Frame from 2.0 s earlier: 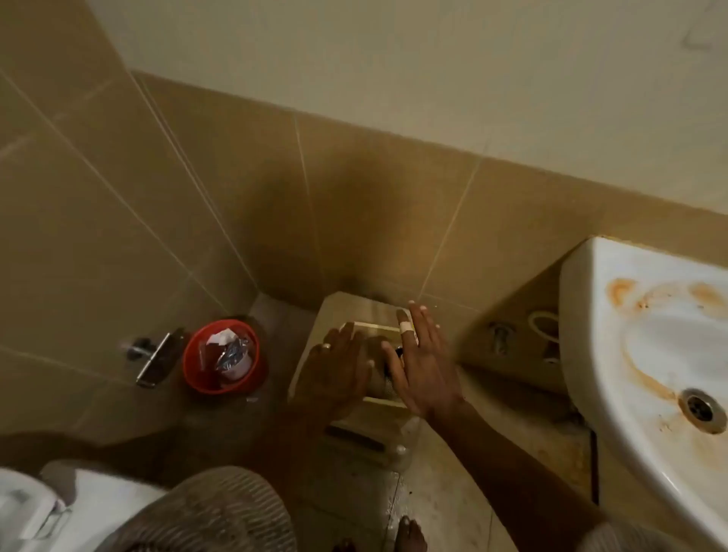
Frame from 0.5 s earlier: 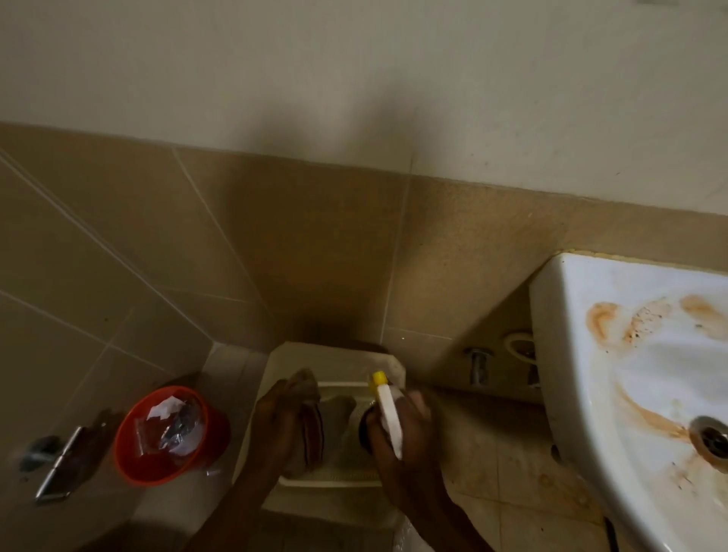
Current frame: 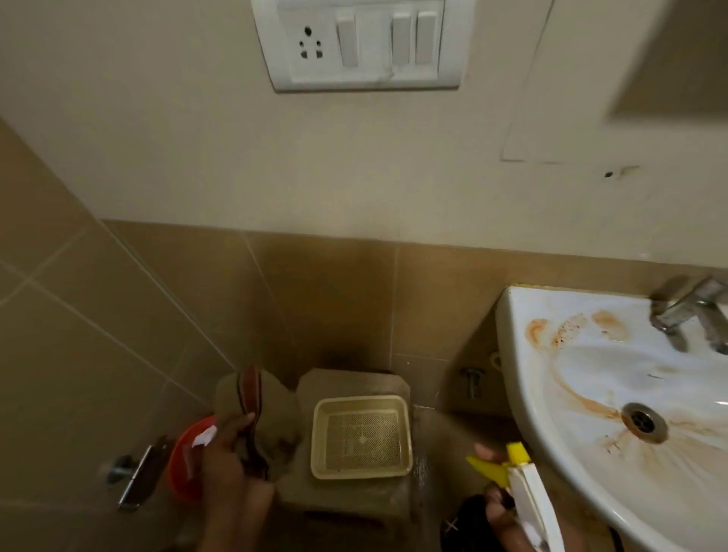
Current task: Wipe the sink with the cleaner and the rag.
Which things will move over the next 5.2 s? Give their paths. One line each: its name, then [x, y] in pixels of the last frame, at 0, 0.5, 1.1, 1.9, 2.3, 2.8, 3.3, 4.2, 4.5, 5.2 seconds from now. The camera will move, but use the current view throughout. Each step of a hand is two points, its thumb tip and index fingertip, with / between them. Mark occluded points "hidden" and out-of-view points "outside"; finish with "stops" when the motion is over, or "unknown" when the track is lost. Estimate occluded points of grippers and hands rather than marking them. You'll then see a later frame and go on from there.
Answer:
brown rag with red stripe: [372, 437] [437, 461] [576, 347] [539, 278] [545, 271] [590, 309] [625, 319] [552, 349] [561, 352] [551, 320]
black spray bottle with white and yellow trigger: [485, 482] outside outside outside outside outside outside outside outside outside

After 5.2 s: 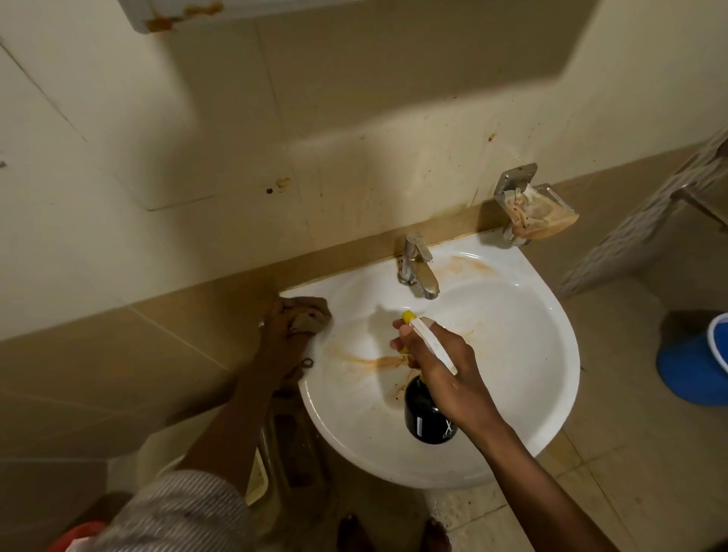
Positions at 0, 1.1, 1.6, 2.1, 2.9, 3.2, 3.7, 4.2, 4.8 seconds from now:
brown rag with red stripe: [305, 322] [279, 375] [308, 348] [340, 339] [372, 415] [394, 418] [379, 417] [365, 416] [327, 425]
black spray bottle with white and yellow trigger: [427, 390] [450, 456] [461, 458] [465, 430] [488, 436] [499, 439] [486, 431] [512, 446] outside
left hand: [310, 327]/[329, 323] [276, 375]/[283, 354] [315, 356]/[308, 342] [335, 382]/[347, 343] [395, 403]/[374, 406] [385, 394]/[385, 420] [396, 399]/[382, 411] [344, 396]/[363, 411] [318, 447]/[329, 435]
right hand: [407, 325]/[393, 327] [391, 396]/[395, 417] [398, 399]/[405, 421] [419, 366]/[419, 389] [452, 364]/[445, 391] [461, 364]/[451, 389] [453, 358]/[442, 376] [456, 376]/[447, 397] [424, 509]/[431, 543]

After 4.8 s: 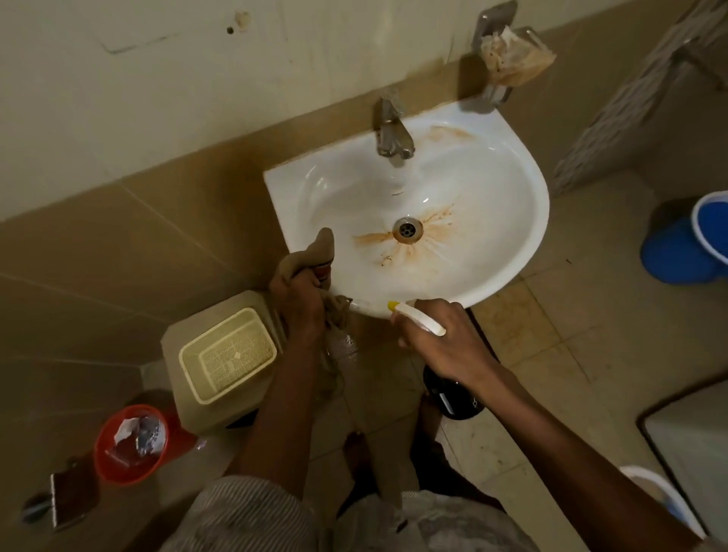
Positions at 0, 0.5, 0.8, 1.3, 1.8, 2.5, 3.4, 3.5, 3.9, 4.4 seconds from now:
brown rag with red stripe: [314, 264] [320, 270] [332, 279] [341, 279] [404, 296] [373, 259] [357, 230] [364, 230] [427, 273] [448, 258]
black spray bottle with white and yellow trigger: [445, 371] [433, 435] [432, 441] [434, 422] [492, 390] [484, 343] [461, 329] [463, 325] [488, 322] [517, 313]
left hand: [308, 284]/[316, 270] [315, 281]/[325, 274] [332, 290]/[334, 277] [348, 292]/[346, 278] [413, 311]/[417, 284] [364, 250]/[370, 245] [373, 248]/[362, 219] [380, 248]/[373, 222] [434, 262]/[440, 264] [449, 255]/[457, 269]
right hand: [397, 313]/[405, 339] [416, 360]/[421, 392] [415, 365]/[418, 398] [411, 353]/[411, 376] [489, 325]/[474, 343] [453, 280]/[442, 296] [458, 273]/[447, 287] [465, 272]/[452, 283] [494, 263]/[477, 275] [541, 249]/[513, 265]

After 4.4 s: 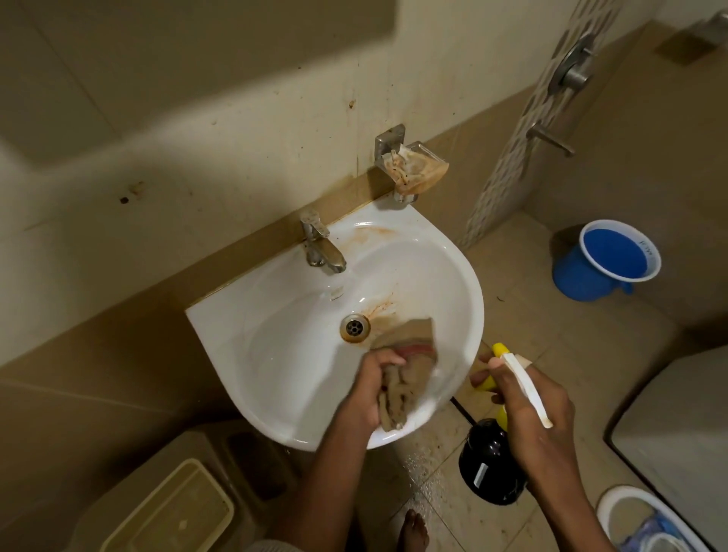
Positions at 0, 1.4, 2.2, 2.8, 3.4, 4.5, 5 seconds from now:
brown rag with red stripe: [406, 370] [441, 415] [290, 363] [303, 348] [363, 330] [412, 346] [355, 334]
black spray bottle with white and yellow trigger: [495, 438] [543, 491] [447, 466] [458, 475] [487, 447] [518, 419] [450, 423]
left hand: [406, 367]/[418, 380] [457, 429]/[445, 403] [302, 352]/[287, 350] [318, 359]/[313, 345] [387, 340]/[367, 334] [411, 343]/[407, 332] [363, 337]/[348, 335]
right hand: [496, 360]/[476, 384] [553, 407]/[525, 415] [413, 386]/[408, 418] [434, 386]/[430, 407] [480, 376]/[466, 398] [526, 343]/[502, 354] [440, 360]/[437, 361]

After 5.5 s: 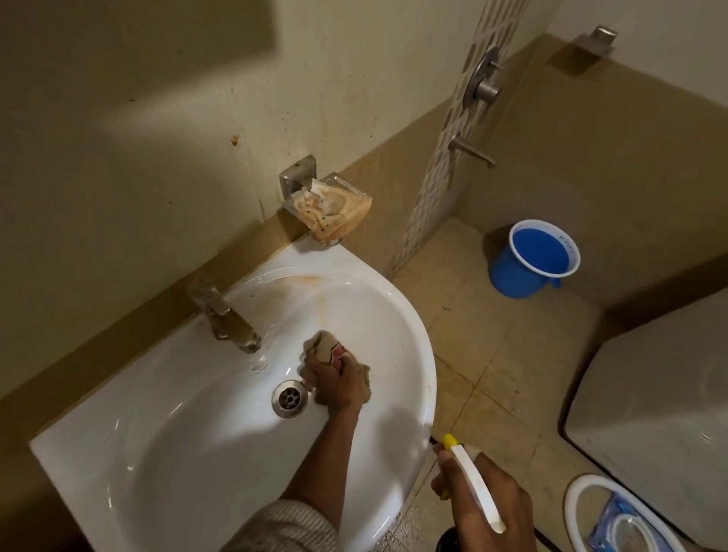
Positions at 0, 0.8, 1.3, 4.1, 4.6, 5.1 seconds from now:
brown rag with red stripe: [332, 355] [428, 396] outside [445, 387] [360, 422] [245, 470]
black spray bottle with white and yellow trigger: [464, 512] [485, 528] outside [530, 507] [509, 530] [429, 506]
left hand: [355, 353]/[332, 353] [449, 417]/[427, 391] outside/[337, 547] [459, 402]/[445, 389] unknown
right hand: [439, 453]/[431, 474] [498, 421]/[470, 432] [491, 442]/[470, 464] [527, 424]/[516, 433] [505, 429]/[481, 438] [397, 406]/[379, 426]

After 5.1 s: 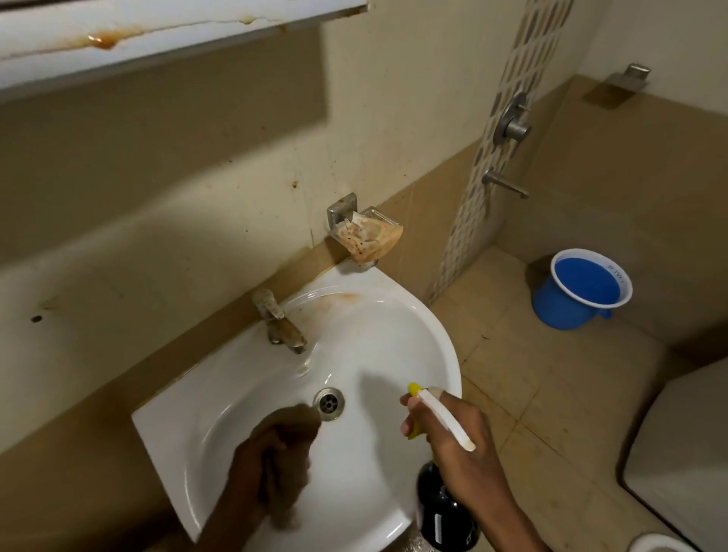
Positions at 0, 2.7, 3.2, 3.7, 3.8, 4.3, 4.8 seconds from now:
brown rag with red stripe: [290, 450] [320, 332] [318, 298] [386, 280] [404, 287] [464, 352] [343, 368]
black spray bottle with white and yellow trigger: [441, 484] [442, 385] [464, 357] [490, 352] [498, 355] [527, 356] [519, 366]
left hand: [296, 437]/[319, 432] [326, 325]/[327, 334] [341, 304]/[314, 296] [406, 288]/[389, 283] [422, 294]/[408, 289] [439, 350]/[450, 356] [337, 364]/[338, 360]
right hand: [416, 396]/[402, 415] [400, 329]/[400, 347] [435, 308]/[428, 321] [476, 301]/[466, 311] [482, 303]/[470, 308] [514, 296]/[499, 298] [502, 309]/[488, 314]

